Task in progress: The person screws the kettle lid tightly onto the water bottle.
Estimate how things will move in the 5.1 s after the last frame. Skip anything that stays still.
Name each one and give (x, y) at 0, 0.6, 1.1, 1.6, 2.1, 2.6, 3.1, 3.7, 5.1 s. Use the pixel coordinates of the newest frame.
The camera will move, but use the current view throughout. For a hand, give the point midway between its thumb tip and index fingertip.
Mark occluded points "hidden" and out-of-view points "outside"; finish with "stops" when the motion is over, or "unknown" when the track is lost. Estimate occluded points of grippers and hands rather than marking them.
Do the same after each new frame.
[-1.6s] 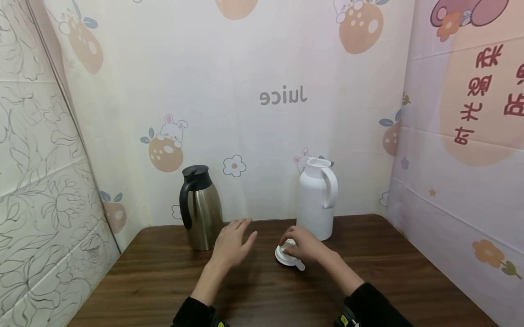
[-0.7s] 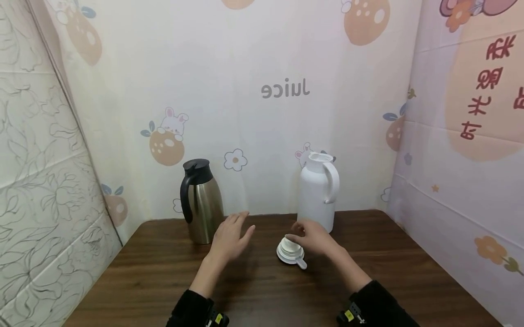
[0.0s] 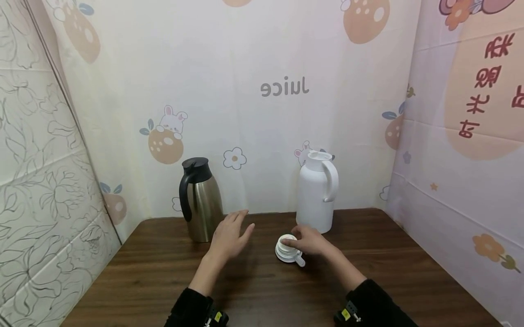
white kettle lid: (287, 249) (287, 249) (285, 247) (284, 233) (290, 225) (298, 215) (305, 207) (320, 203) (361, 193)
left hand: (258, 218) (259, 219) (259, 219) (260, 220) (261, 223) (262, 224) (262, 226) (263, 227) (334, 188)
right hand: (295, 238) (292, 240) (288, 241) (292, 225) (299, 216) (311, 202) (319, 196) (332, 188) (376, 178)

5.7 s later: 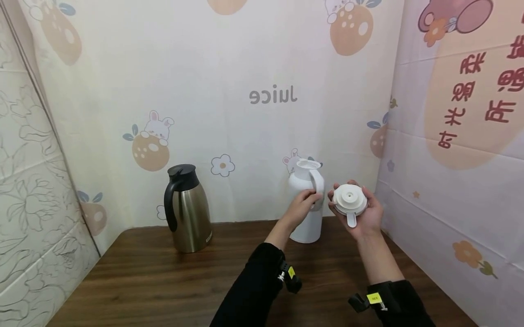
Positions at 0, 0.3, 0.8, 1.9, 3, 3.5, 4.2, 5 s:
white kettle lid: (350, 200) (351, 200) (351, 200) (348, 200) (330, 185) (295, 173) (270, 185) (269, 190)
white thermos jug: (305, 203) (305, 207) (296, 213) (279, 230) (274, 238) (273, 240) (272, 243) hidden
left hand: (328, 193) (318, 195) (288, 195) (268, 207) (257, 217) stops
right hand: (364, 185) (365, 184) (366, 185) (363, 185) (341, 168) (298, 161) (263, 183) (262, 192)

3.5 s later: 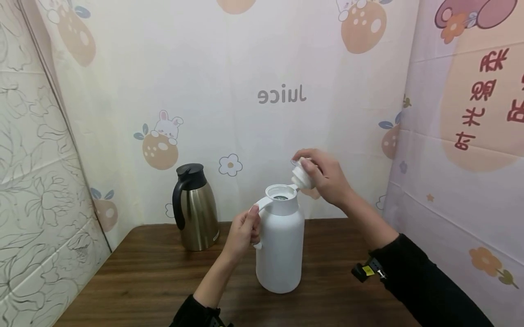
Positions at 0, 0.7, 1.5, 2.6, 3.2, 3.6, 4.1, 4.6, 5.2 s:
white kettle lid: (303, 174) (277, 185) (277, 191) stops
right hand: (307, 161) (270, 184) (269, 193) (269, 188) (271, 183) (269, 194) (269, 190) (269, 190) (273, 178)

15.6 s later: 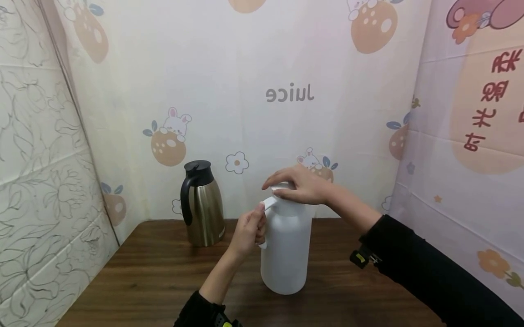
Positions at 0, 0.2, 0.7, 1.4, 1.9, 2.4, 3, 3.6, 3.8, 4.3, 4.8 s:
right hand: (275, 192) (275, 191) (281, 191) (280, 187) (278, 181) (278, 184) (280, 187) (279, 182) (279, 181) (285, 184) (300, 201)

